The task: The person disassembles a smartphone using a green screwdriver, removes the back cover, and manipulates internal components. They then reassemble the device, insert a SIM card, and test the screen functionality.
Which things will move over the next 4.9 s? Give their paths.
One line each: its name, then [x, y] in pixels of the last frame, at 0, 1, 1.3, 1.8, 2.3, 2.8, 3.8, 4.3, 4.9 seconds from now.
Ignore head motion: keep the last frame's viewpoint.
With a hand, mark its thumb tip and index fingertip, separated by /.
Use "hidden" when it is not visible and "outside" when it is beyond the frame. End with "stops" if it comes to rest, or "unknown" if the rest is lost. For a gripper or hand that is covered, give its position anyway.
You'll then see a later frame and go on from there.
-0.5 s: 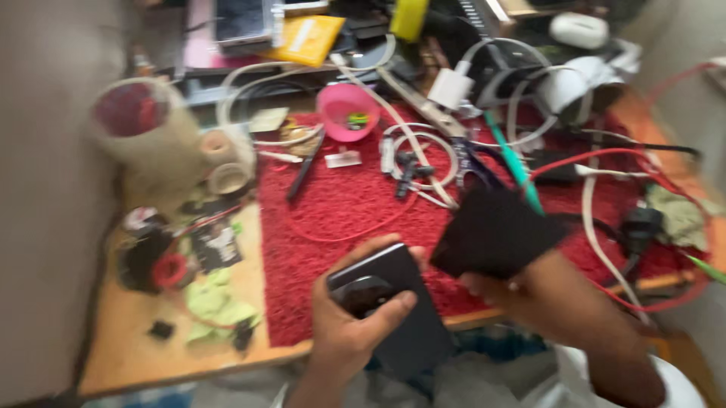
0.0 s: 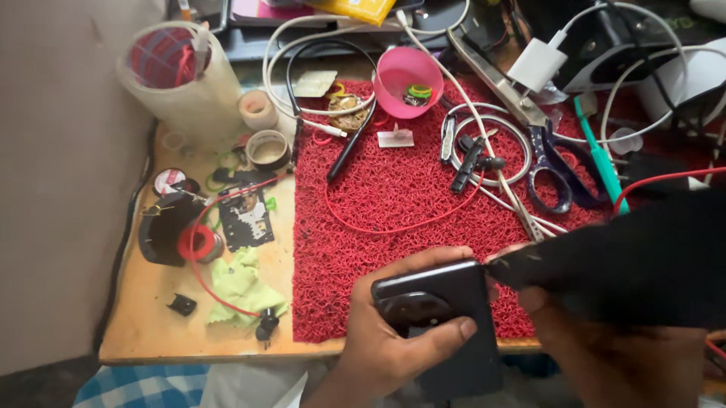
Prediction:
thin black plastic sheet: [624, 261] [615, 305] [603, 324] [599, 315] [577, 352] [608, 273] [622, 293] [619, 279] [600, 341]
left hand: [468, 333]/[466, 258] [469, 330]/[469, 259] [466, 329]/[469, 259] [469, 328]/[470, 258] [466, 326]/[462, 255] [469, 324]/[466, 253] [468, 329]/[472, 260] [466, 319]/[464, 247] [465, 322]/[460, 249]
right hand: [534, 299]/[542, 268] [503, 281]/[515, 256] [501, 275]/[510, 254] [505, 277]/[511, 257] [514, 310]/[508, 250] [496, 271]/[503, 249] [495, 274]/[502, 260] [489, 268]/[511, 251] [482, 264]/[498, 255]

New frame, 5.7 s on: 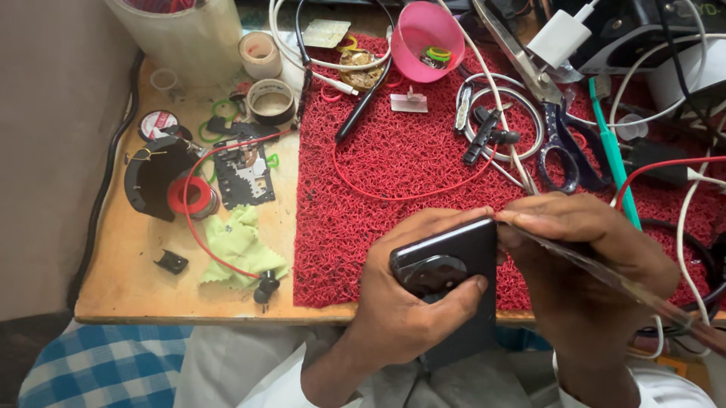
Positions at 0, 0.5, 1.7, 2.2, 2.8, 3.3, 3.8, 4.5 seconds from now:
black smartphone: [450, 290] [453, 292] [481, 344] outside outside outside outside outside
thin black plastic sheet: [613, 283] [612, 254] hidden [496, 273] [409, 239] stops
small razor blade: [408, 103] [408, 103] [408, 103] [408, 103] [391, 102] [453, 116] outside outside
left hand: [480, 288]/[487, 218] [481, 291]/[493, 221] [491, 364]/[514, 310] outside outside outside outside outside
right hand: [505, 235]/[526, 219] [512, 235]/[532, 218] [580, 344]/[581, 328] [484, 341]/[484, 304] [402, 110]/[411, 104] [445, 138]/[459, 126] outside outside

